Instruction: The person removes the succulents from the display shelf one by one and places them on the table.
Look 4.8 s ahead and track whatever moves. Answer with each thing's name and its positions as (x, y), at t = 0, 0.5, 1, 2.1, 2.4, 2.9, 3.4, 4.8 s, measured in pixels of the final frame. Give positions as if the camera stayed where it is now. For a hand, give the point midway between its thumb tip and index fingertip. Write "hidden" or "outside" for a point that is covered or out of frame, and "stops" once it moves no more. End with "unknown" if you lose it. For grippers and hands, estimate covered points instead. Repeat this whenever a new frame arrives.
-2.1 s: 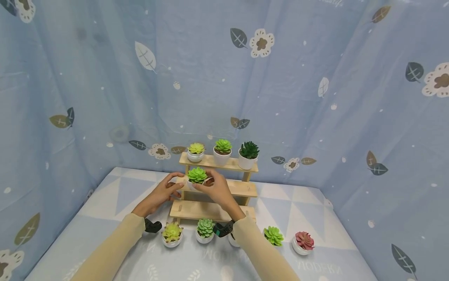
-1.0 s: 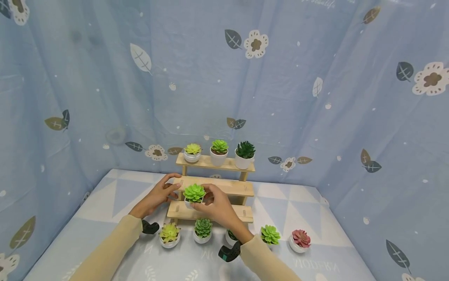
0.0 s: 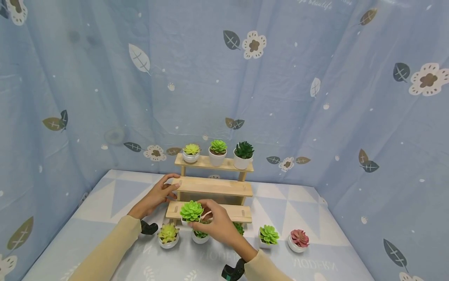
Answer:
bright green succulent in square white pot: (191, 214) (190, 222) (188, 232) (184, 247) (182, 251) (181, 256) stops
right hand: (190, 213) (188, 221) (186, 230) (182, 246) (180, 250) (179, 256) (179, 257) (188, 251)

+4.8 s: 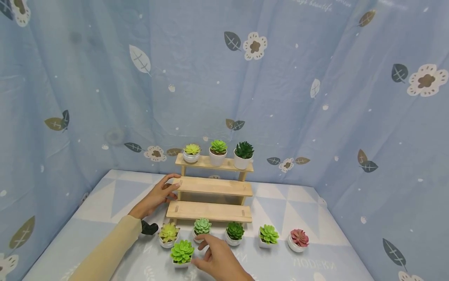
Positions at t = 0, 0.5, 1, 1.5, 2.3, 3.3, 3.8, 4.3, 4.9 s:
dark green succulent in large round white pot: (243, 155) (243, 155) (243, 155) (243, 155) (244, 154) (244, 154) (244, 154) (244, 158) (243, 164)
right hand: (189, 250) (207, 216) (232, 187) (248, 171) (246, 154) (244, 152) (246, 153) (246, 156) (244, 161)

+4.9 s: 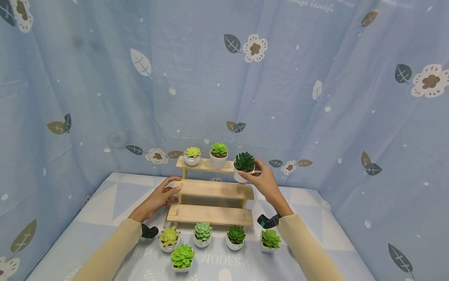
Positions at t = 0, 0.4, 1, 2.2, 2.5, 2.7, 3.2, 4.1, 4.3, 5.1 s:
dark green succulent in large round white pot: (244, 166) (244, 168) (240, 175) (234, 190) (232, 194) (232, 197) (230, 204) (226, 218) (224, 221) (223, 235)
right hand: (245, 164) (242, 167) (239, 175) (233, 188) (231, 193) (230, 197) (228, 203) (224, 217) (223, 220) (221, 233)

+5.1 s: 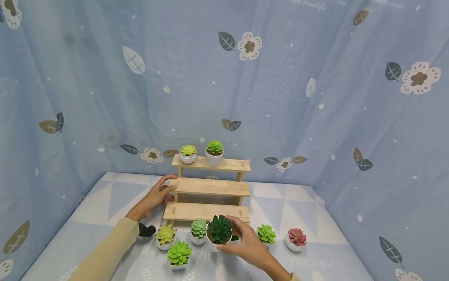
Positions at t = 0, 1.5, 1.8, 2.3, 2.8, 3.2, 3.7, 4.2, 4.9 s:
dark green succulent in large round white pot: (220, 232) (213, 248) stops
right hand: (218, 230) (212, 244) (210, 247) (209, 250) (210, 250) (212, 248) (226, 233) (231, 203) (225, 177)

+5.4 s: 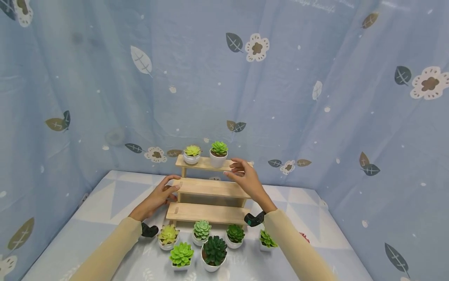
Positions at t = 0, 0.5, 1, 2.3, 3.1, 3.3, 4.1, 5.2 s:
bright green succulent in round white pot: (219, 154) (219, 154) (219, 154) (220, 154) (223, 159) (223, 161) (225, 173) (239, 190)
right hand: (226, 165) (223, 156) (218, 151) (217, 152) (219, 157) (220, 160) (221, 172) (236, 189)

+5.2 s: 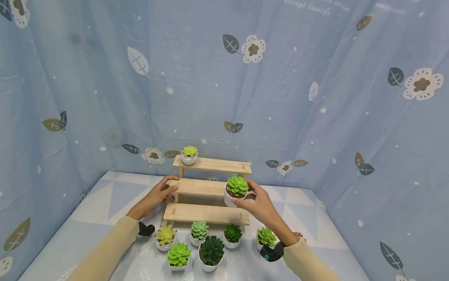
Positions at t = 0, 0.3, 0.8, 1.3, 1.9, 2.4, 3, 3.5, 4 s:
bright green succulent in round white pot: (236, 190) (241, 196) (244, 208) (248, 217) (250, 228) (249, 238) (249, 247) (247, 253) (247, 255)
right hand: (233, 189) (237, 195) (241, 206) (244, 215) (246, 226) (246, 235) (245, 243) (243, 250) (243, 252)

